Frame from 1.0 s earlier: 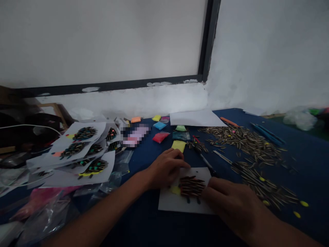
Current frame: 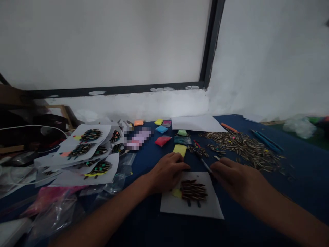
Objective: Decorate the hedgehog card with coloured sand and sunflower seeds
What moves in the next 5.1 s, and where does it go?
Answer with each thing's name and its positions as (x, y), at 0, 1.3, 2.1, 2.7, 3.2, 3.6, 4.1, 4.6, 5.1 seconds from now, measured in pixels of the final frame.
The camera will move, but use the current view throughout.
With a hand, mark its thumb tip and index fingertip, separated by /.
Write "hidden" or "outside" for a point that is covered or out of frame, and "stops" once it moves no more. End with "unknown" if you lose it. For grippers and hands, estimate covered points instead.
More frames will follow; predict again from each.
small clear zip bag of dark teal sand: (182, 140) (182, 140) (186, 140) (189, 140) (192, 148) (194, 151) stops
left hand: (179, 171)/(191, 169) (165, 139)/(169, 139) unknown
right hand: (214, 171)/(212, 174) (208, 147)/(209, 154) (208, 150)/(207, 155) (206, 142)/(202, 143) (200, 146)/(204, 156) (201, 146)/(205, 157) (201, 153)/(202, 156) (200, 153)/(206, 153) (201, 149)/(202, 149)

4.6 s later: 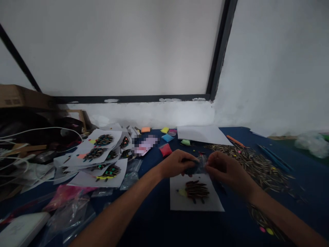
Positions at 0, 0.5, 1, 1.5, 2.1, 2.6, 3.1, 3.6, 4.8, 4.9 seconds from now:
small clear zip bag of dark teal sand: (198, 165) (199, 165) (200, 164) (199, 166) (197, 169) (197, 168) (193, 160) (191, 177) (191, 175) (192, 180)
left hand: (195, 165)/(202, 167) (196, 165)/(201, 165) (198, 164)/(199, 161) (196, 164)/(199, 162) (200, 162)/(199, 167) (204, 163)/(198, 163) (192, 156)/(195, 152) (208, 165)/(206, 170) (207, 157)/(201, 171) (210, 160)/(198, 175)
right hand: (203, 166)/(209, 166) (205, 162)/(206, 162) (206, 162)/(207, 165) (204, 164)/(204, 168) (202, 168)/(199, 166) (206, 165)/(202, 169) (211, 157)/(214, 159) (203, 163)/(205, 168) (202, 165)/(204, 163) (200, 167)/(204, 165)

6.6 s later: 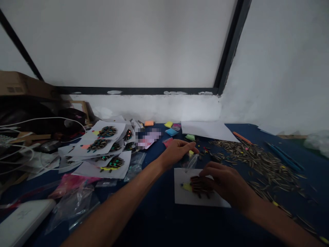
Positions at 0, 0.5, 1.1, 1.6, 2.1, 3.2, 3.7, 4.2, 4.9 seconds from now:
small clear zip bag of dark teal sand: (191, 161) (191, 161) (191, 161) (189, 161) (187, 167) (188, 169) (188, 169) (188, 169) (192, 167)
left hand: (199, 142)/(199, 154) (200, 142)/(199, 154) (198, 141)/(199, 154) (194, 143)/(195, 156) (192, 150)/(192, 162) (193, 153)/(192, 165) (193, 153)/(193, 165) (192, 153)/(193, 166) (197, 145)/(198, 159)
right hand: (203, 175)/(198, 179) (204, 174)/(197, 176) (204, 172)/(199, 175) (195, 176)/(191, 182) (196, 178)/(196, 189) (199, 170)/(199, 177) (201, 173)/(198, 179) (204, 176)/(198, 181) (197, 168)/(199, 178)

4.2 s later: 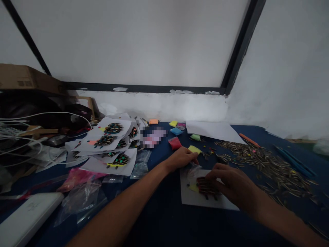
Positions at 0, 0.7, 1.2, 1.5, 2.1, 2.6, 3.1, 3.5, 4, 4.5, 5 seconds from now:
small clear zip bag of dark teal sand: (194, 169) (199, 168) (209, 163) (209, 163) (210, 167) (201, 155) (197, 157) (198, 157) (199, 156) (199, 156) (201, 158)
left hand: (199, 154)/(199, 166) (204, 146)/(205, 159) (216, 153)/(216, 157) (214, 159)/(216, 154) (219, 161)/(215, 159) (199, 149)/(203, 147) (198, 150)/(198, 150) (198, 150)/(199, 150) (198, 150)/(200, 150) stops
right hand: (211, 177)/(204, 182) (205, 169)/(207, 180) (217, 162)/(222, 166) (215, 164)/(213, 159) (220, 163)/(218, 166) (222, 171)/(221, 177) (218, 177)/(215, 179) (217, 180)/(215, 182) (214, 179)/(212, 182) (215, 178)/(213, 183) (220, 183)/(220, 188)

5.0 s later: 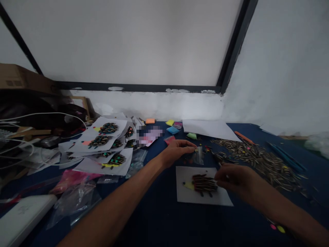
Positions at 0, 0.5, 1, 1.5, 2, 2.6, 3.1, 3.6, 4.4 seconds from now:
small clear zip bag of dark teal sand: (196, 156) (196, 156) (197, 156) (197, 156) (197, 156) (203, 162) (206, 159) (205, 162) (202, 170)
left hand: (195, 149)/(198, 149) (196, 149)/(198, 149) (196, 149)/(198, 150) (196, 149)/(198, 150) (197, 149)/(199, 150) (207, 156)/(208, 156) (206, 157)/(212, 150) (215, 161)/(211, 162) (221, 161)/(210, 171)
right hand: (214, 180)/(215, 185) (213, 182)/(215, 189) (210, 179)/(207, 184) (211, 181)/(208, 182) (211, 179)/(210, 182) (210, 163)/(211, 165) (215, 160)/(213, 160) (212, 161)/(210, 159) (218, 161)/(215, 165)

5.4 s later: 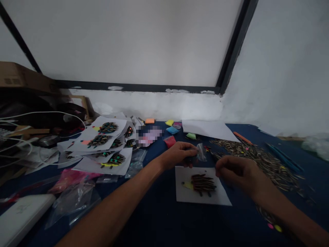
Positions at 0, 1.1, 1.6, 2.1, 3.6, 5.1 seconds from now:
small clear zip bag of dark teal sand: (197, 154) (199, 157) (194, 171) (194, 167) (195, 168) (181, 172)
left hand: (202, 151)/(200, 154) (200, 149)/(202, 151) (213, 161)/(215, 165) (216, 161)/(208, 160) (211, 157)/(212, 166) (188, 165)/(192, 169)
right hand: (215, 171)/(216, 174) (217, 158)/(221, 171) (211, 163)/(212, 163) (210, 163)/(214, 158) (217, 166)/(213, 167) (209, 175)/(209, 181)

